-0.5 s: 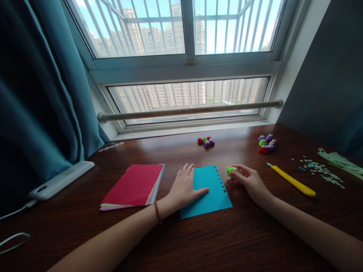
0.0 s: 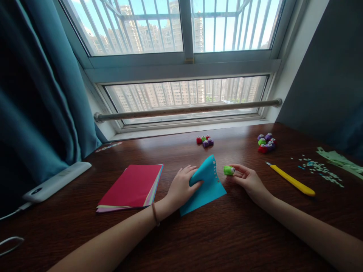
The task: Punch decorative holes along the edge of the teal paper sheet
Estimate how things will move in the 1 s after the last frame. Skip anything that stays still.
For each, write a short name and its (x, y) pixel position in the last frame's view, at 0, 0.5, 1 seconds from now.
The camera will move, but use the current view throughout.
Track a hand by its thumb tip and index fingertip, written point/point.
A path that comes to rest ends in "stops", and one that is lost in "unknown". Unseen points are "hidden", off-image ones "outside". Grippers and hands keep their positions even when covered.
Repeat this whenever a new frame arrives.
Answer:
left hand: (203, 181)/(202, 171) (201, 174)/(202, 171) (202, 175)/(202, 171)

